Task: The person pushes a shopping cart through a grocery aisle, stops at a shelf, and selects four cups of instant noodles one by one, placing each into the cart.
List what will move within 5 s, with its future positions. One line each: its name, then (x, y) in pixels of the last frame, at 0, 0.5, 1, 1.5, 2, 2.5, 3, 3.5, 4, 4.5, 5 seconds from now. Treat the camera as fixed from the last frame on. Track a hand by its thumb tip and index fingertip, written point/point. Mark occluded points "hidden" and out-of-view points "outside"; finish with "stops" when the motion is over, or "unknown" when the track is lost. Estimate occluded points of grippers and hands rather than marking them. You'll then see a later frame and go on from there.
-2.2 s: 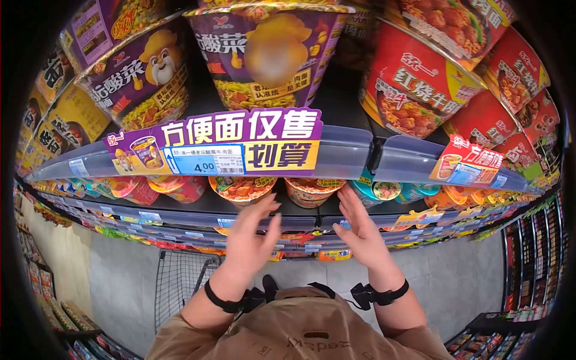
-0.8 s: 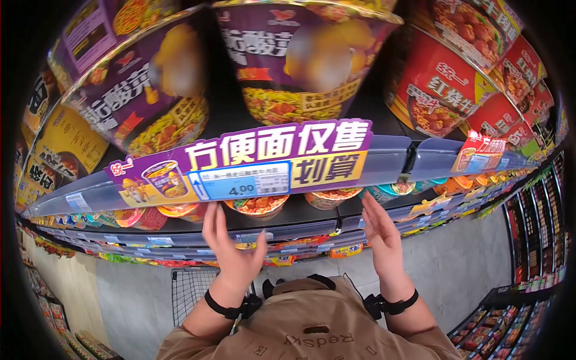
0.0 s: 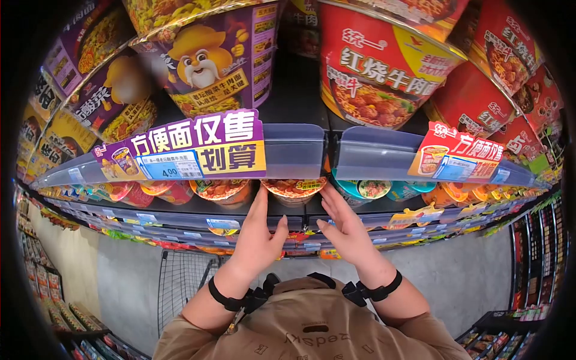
orange instant noodle cup: hidden hidden hidden (223, 343) (223, 343) (223, 343) (221, 341) (219, 345) outside outside outside
left hand: (284, 219)/(263, 182) (261, 263)/(249, 234) (241, 333)/(227, 319) outside outside outside (214, 346)/(214, 346) (209, 351)/(208, 349) outside outside outside
right hand: (319, 224)/(326, 182) (348, 255)/(332, 232) (332, 285)/(319, 281) (280, 338)/(270, 335) outside (204, 343)/(206, 342) (218, 336)/(221, 335) (216, 338)/(220, 337) (191, 354)/(197, 352) outside outside

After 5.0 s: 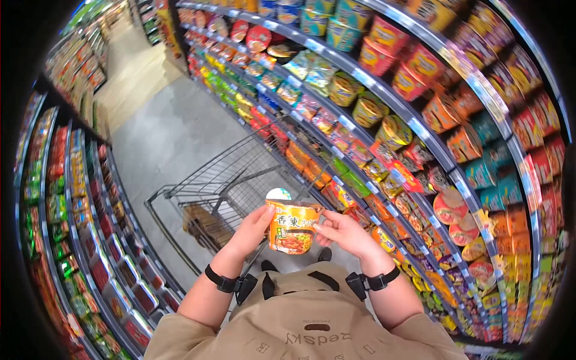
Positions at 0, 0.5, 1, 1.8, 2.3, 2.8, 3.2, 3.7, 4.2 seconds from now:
orange instant noodle cup: (292, 227) (403, 231) (467, 209) (464, 110) (454, 108) (455, 107) (457, 100) stops
left hand: (270, 207)/(282, 210) (407, 231)/(401, 213) (461, 229)/(463, 193) (457, 115)/(453, 90) (448, 104)/(448, 95) (445, 107)/(444, 89) (430, 122)/(436, 115) (427, 209)/(435, 198) (366, 286)/(373, 273)
right hand: (316, 226)/(311, 214) (417, 238)/(413, 227) (471, 232)/(476, 213) (473, 140)/(479, 121) (467, 122)/(469, 111) (473, 134)/(478, 121) (478, 190)/(476, 175) (464, 233)/(461, 224) (426, 250)/(417, 244)

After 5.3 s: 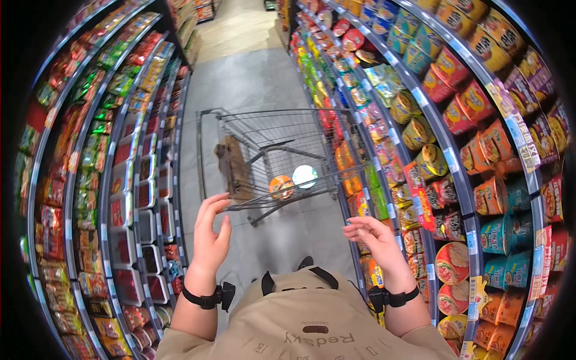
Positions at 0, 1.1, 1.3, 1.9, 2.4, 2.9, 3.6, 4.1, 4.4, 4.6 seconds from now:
teal instant noodle cup: (305, 176) (305, 176) (304, 181) (309, 152) (337, 140) (421, 226) (497, 264) (519, 241) (516, 238) (511, 240)
left hand: (227, 217)/(230, 203) (291, 167)/(290, 169) (292, 181)/(289, 181) (293, 146)/(294, 142) (325, 143)/(327, 122) (415, 220)/(418, 195) (477, 276)/(500, 238) (503, 257)/(519, 212) (509, 244)/(522, 214) (509, 242)/(516, 223)
right hand: (359, 230)/(351, 221) (322, 159)/(318, 162) (313, 175)/(316, 180) (319, 152)/(320, 159) (357, 142)/(351, 151) (430, 247)/(430, 236) (478, 307)/(497, 287) (511, 284)/(522, 266) (514, 268)/(523, 257) (511, 265)/(520, 256)

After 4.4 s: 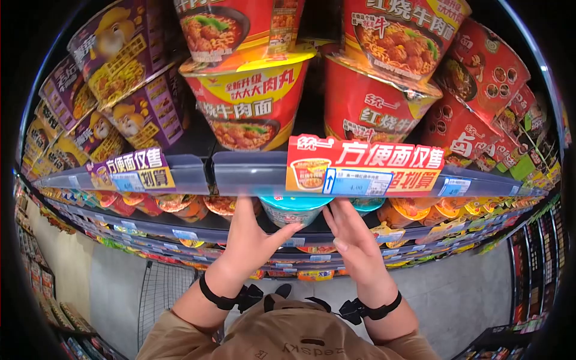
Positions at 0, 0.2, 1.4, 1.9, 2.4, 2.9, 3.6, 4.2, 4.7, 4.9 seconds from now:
orange instant noodle cup: (204, 341) (204, 341) (204, 341) (204, 341) (204, 341) (204, 341) (204, 341) (211, 340) (192, 342) (178, 347)
left hand: (295, 226)/(259, 177) (298, 213)/(276, 183) (207, 322)/(173, 303) outside/(150, 351) outside outside outside (203, 347)/(208, 349) (187, 349)/(188, 349) (171, 357)/(170, 354)
right hand: (333, 245)/(337, 192) (331, 236)/(335, 189) (333, 298)/(321, 284) (286, 309)/(275, 303) (208, 345)/(203, 341) outside (165, 343)/(166, 343) (212, 338)/(215, 334) (186, 334)/(193, 333) (176, 338)/(181, 339)

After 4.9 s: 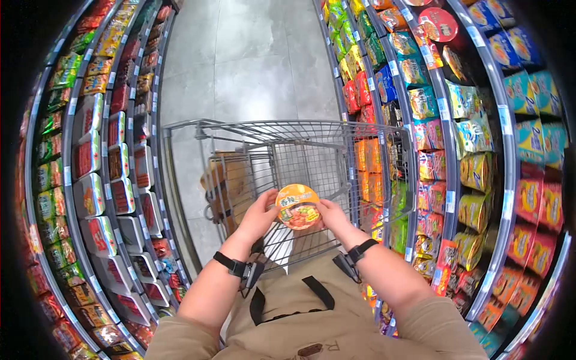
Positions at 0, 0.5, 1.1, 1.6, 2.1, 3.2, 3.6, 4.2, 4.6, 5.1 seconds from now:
orange instant noodle cup: (298, 207) (270, 303) outside outside outside (499, 337) (496, 331) (502, 328) stops
left hand: (279, 210)/(275, 194) (257, 329)/(238, 278) outside/(328, 341) outside/(425, 355) outside (492, 338)/(508, 324) (494, 328)/(501, 324) (483, 340)/(505, 332) (477, 353)/(496, 349) (463, 357)/(481, 354)
right hand: (315, 203)/(311, 205) (324, 302)/(307, 302) outside/(353, 356) outside outside (479, 359)/(493, 346) outside/(486, 348) outside outside outside

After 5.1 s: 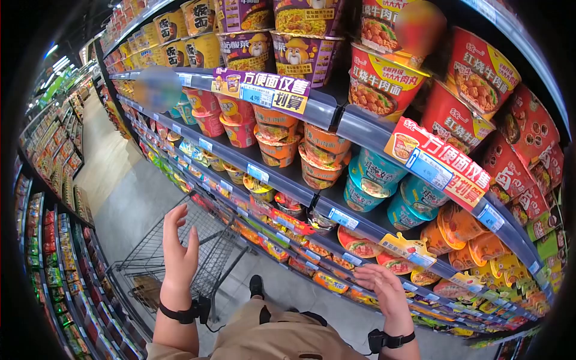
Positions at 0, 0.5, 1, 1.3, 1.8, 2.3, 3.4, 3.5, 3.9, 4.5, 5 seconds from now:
orange instant noodle cup: (275, 124) (275, 124) (275, 124) (271, 125) (262, 126) (236, 179) (122, 277) (117, 280) (124, 287) (180, 284) (194, 284)
left hand: (193, 231)/(185, 207) (211, 182)/(209, 158) (245, 136)/(248, 115) (250, 139)/(257, 123) (241, 148)/(241, 112) (221, 219)/(208, 179) (124, 301)/(110, 276) (117, 301)/(105, 280) (120, 298)/(119, 290) (182, 291)/(186, 294) (196, 294)/(201, 297)
right hand: (377, 277)/(366, 266) (320, 232)/(316, 206) (273, 169)/(280, 143) (270, 160)/(283, 138) (266, 171)/(272, 149) (275, 236)/(266, 203) (144, 296)/(145, 266) (139, 297)/(135, 268) (134, 288)/(134, 272) (178, 274)/(182, 275) (192, 277)/(196, 277)

